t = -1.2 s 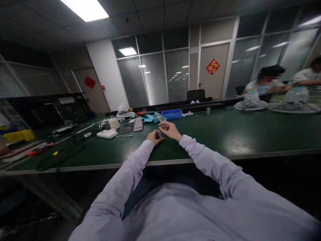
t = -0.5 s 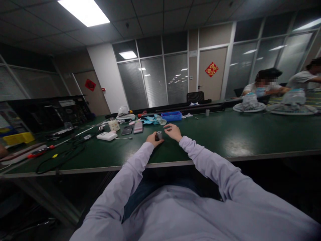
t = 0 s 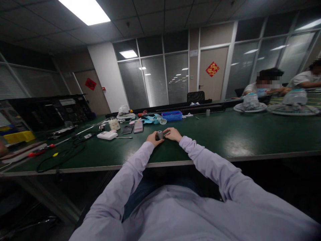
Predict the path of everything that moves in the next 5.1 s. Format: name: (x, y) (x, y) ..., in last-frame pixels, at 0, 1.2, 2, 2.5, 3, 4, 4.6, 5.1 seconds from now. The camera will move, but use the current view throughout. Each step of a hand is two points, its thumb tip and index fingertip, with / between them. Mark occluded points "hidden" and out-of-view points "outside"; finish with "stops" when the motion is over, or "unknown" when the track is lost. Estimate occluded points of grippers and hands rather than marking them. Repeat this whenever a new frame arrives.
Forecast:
right hand: (163, 134)/(163, 133) (160, 127)/(160, 126) (160, 128)/(160, 127) (160, 128)/(160, 127) (160, 129)/(159, 127) (161, 128)/(161, 127) stops

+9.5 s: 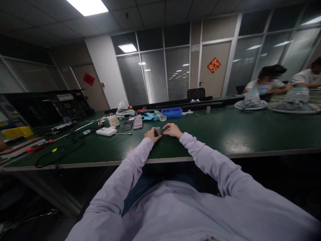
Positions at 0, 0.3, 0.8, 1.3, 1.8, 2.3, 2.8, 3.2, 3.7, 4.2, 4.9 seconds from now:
right hand: (162, 130)/(162, 129) (163, 130)/(163, 129) (164, 123)/(164, 122) (162, 123)/(163, 122) (163, 140)/(164, 141) (167, 140)/(168, 141) (161, 125)/(160, 124) (160, 126)/(159, 125) (159, 126)/(157, 125) (158, 132)/(157, 132) (158, 134)/(158, 132)

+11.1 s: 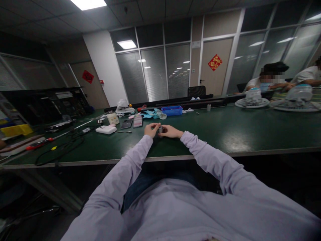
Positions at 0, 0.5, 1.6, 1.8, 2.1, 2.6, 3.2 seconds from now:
left hand: (159, 124)/(158, 123) (160, 126)/(160, 124) (152, 127)/(152, 126) (155, 124)/(153, 122) (159, 124)/(158, 123) stops

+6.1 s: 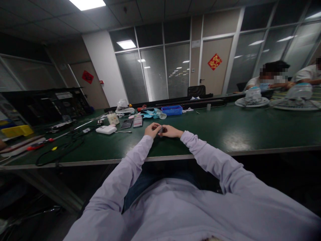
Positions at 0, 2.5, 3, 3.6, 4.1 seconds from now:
left hand: (160, 126)/(159, 125) (153, 130)/(152, 129) (154, 129)/(152, 127) (158, 125)/(156, 123) (159, 125)/(157, 123)

